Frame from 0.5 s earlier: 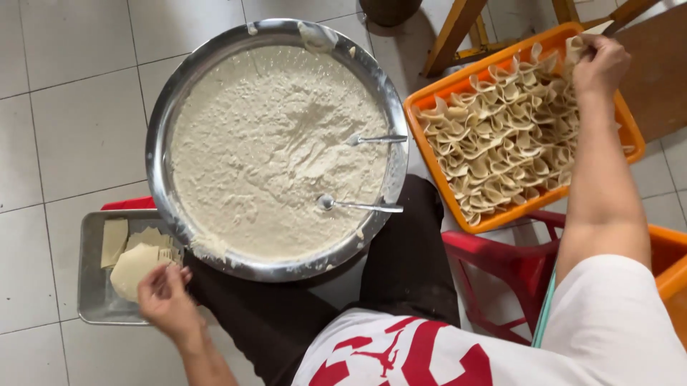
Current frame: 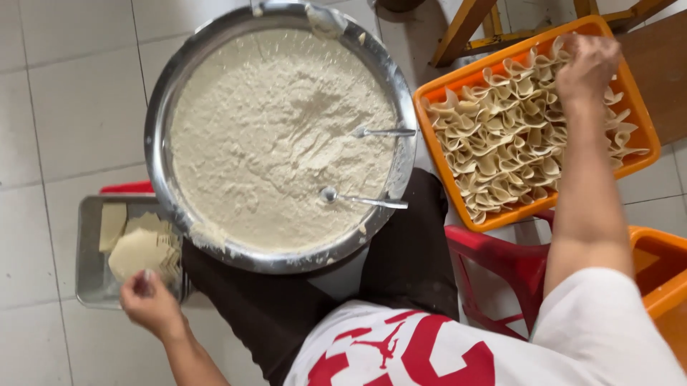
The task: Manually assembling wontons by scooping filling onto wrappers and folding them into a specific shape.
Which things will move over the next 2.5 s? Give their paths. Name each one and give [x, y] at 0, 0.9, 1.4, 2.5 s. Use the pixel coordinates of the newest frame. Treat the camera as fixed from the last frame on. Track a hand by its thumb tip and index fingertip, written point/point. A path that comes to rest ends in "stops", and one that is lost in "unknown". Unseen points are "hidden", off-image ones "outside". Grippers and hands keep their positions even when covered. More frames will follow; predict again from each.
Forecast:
metal spoon: [359, 199] [349, 191] [351, 115] [307, 183]
flat wonton wrapper: [136, 254] [133, 258] [91, 279] [250, 219]
left hand: [150, 275]/[140, 274] [135, 267]/[109, 280] [66, 295]/[70, 286] [227, 220]/[246, 202]
right hand: [583, 61]/[564, 42] [359, 205]/[349, 201] [370, 127]/[348, 117] [331, 213]/[308, 199]

